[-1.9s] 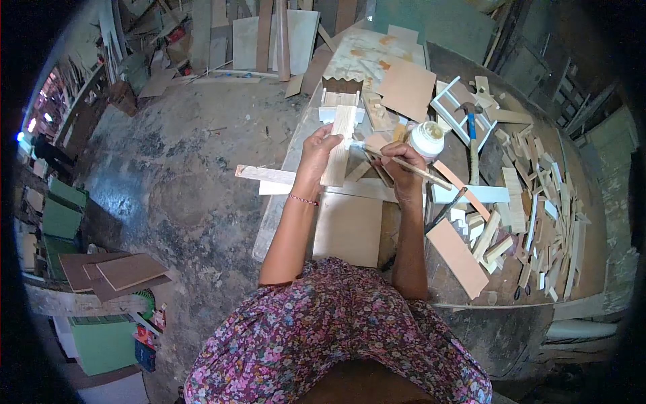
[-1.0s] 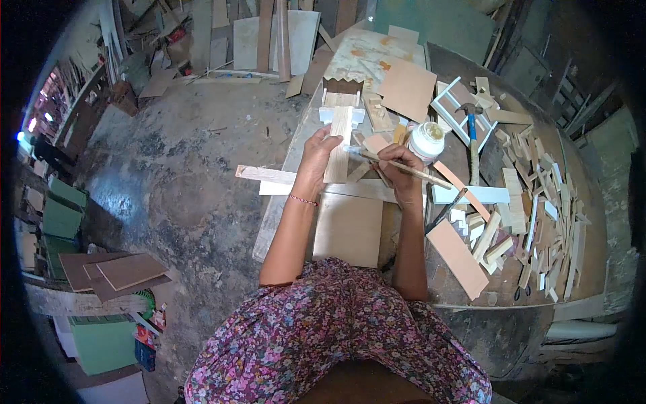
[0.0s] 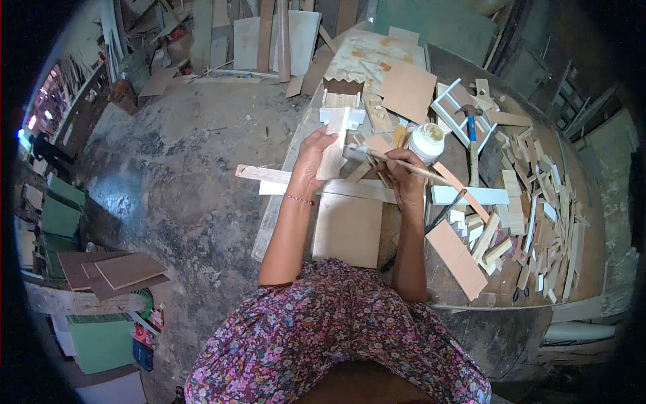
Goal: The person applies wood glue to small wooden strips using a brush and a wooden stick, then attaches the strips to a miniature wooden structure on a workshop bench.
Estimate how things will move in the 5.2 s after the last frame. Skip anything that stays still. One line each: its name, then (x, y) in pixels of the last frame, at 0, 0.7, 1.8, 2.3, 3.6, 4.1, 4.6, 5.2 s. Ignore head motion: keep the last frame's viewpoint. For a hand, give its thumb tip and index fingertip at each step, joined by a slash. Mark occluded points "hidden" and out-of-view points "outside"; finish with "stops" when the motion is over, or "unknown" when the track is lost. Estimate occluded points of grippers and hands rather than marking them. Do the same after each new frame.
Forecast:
left hand: (336, 135)/(341, 127) (343, 137)/(343, 126) (347, 141)/(352, 127) (348, 142)/(353, 127) (339, 135)/(341, 126) stops
right hand: (389, 163)/(390, 159) (383, 157)/(384, 155) (399, 149)/(398, 147) (398, 152)/(397, 150) (384, 164)/(385, 161) (380, 164)/(381, 161) (390, 160)/(391, 157) (385, 161)/(386, 158)

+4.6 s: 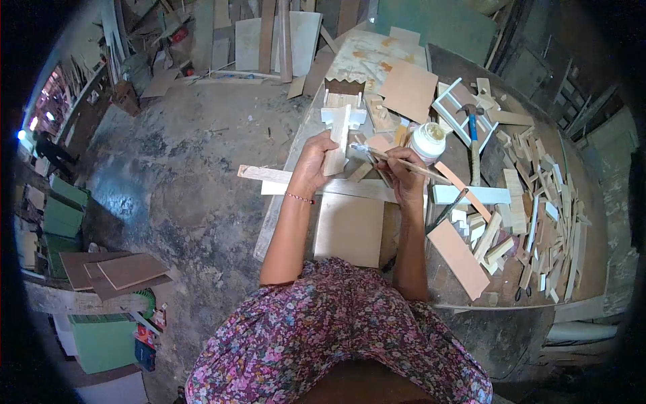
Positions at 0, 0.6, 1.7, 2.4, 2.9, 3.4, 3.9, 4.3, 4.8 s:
left hand: (339, 142)/(348, 135) (342, 139)/(346, 133) (343, 139)/(340, 128) (344, 137)/(346, 133) (335, 134)/(338, 132) (341, 135)/(340, 126) (337, 134)/(337, 125) (341, 134)/(338, 126) (343, 136)/(343, 126)

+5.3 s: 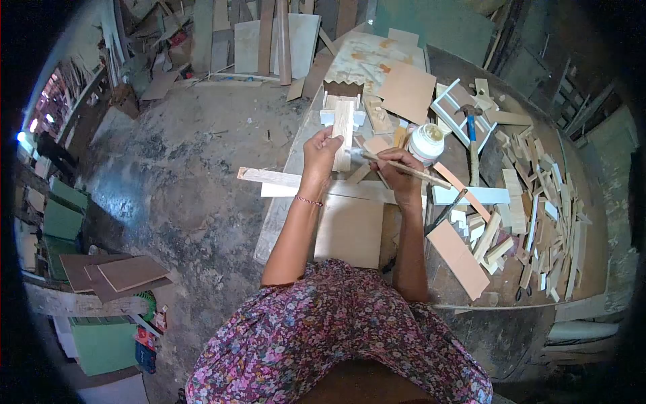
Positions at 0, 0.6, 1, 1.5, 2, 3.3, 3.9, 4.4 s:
flat pale wooden strip: (344, 135) (347, 133) (358, 139) (367, 135) (369, 139) (364, 138) stops
wooden-handled glue brush: (400, 166) (402, 165) (411, 151) (418, 150) (421, 139) (410, 143) (399, 153) (419, 142)
left hand: (342, 138)/(340, 128) (344, 138)/(346, 128) (355, 145)/(362, 133) (362, 141)/(371, 134) (362, 144)/(373, 138) (357, 146)/(369, 138) (353, 142)/(366, 135) (356, 140)/(369, 134)
right hand: (380, 162)/(381, 157) (386, 162)/(387, 158) (401, 149)/(401, 144) (406, 145)/(408, 139) (411, 132)/(411, 128) (399, 138)/(401, 132) (384, 152)/(384, 145) (408, 135)/(408, 131)

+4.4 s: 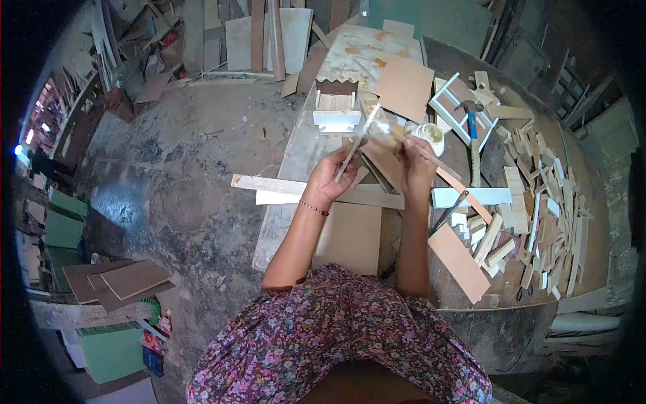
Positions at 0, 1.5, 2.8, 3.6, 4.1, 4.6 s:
flat pale wooden strip: (357, 142) (392, 138) (403, 140) (379, 135) (294, 139) (262, 140)
wooden-handled glue brush: (418, 149) (458, 152) (445, 132) (448, 147) (372, 152) (334, 157)
left hand: (350, 150)/(364, 142) (387, 138)/(393, 138) (403, 144)/(399, 135) (379, 141)/(378, 131) (292, 146)/(289, 134) (260, 146)/(257, 134)
right hand: (406, 142)/(406, 137) (454, 143)/(451, 143) (444, 122)/(448, 125) (479, 148)/(475, 147) (401, 151)/(394, 150) (345, 157)/(346, 154)

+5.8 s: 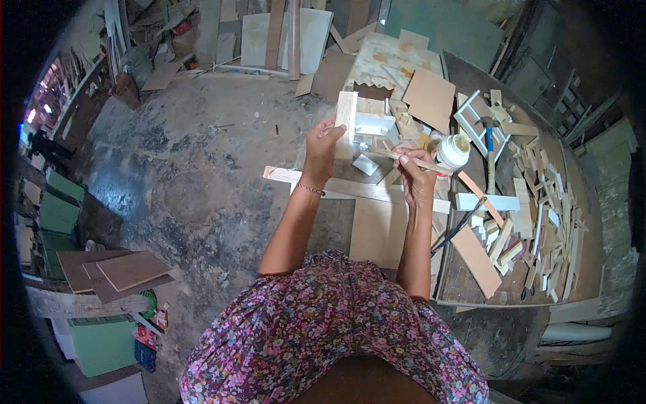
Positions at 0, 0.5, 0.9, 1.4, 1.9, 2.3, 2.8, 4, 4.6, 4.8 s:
wooden-handled glue brush: (404, 159) (403, 158) (401, 157) (404, 165) (404, 166) (406, 165) (402, 165) (411, 169) stops
right hand: (404, 158)/(409, 155) (408, 151)/(410, 146) (403, 155)/(401, 151) (402, 163)/(403, 160) (402, 165)/(403, 163) (403, 163)/(404, 161) (404, 164)/(405, 161) (409, 168)/(411, 165) stops

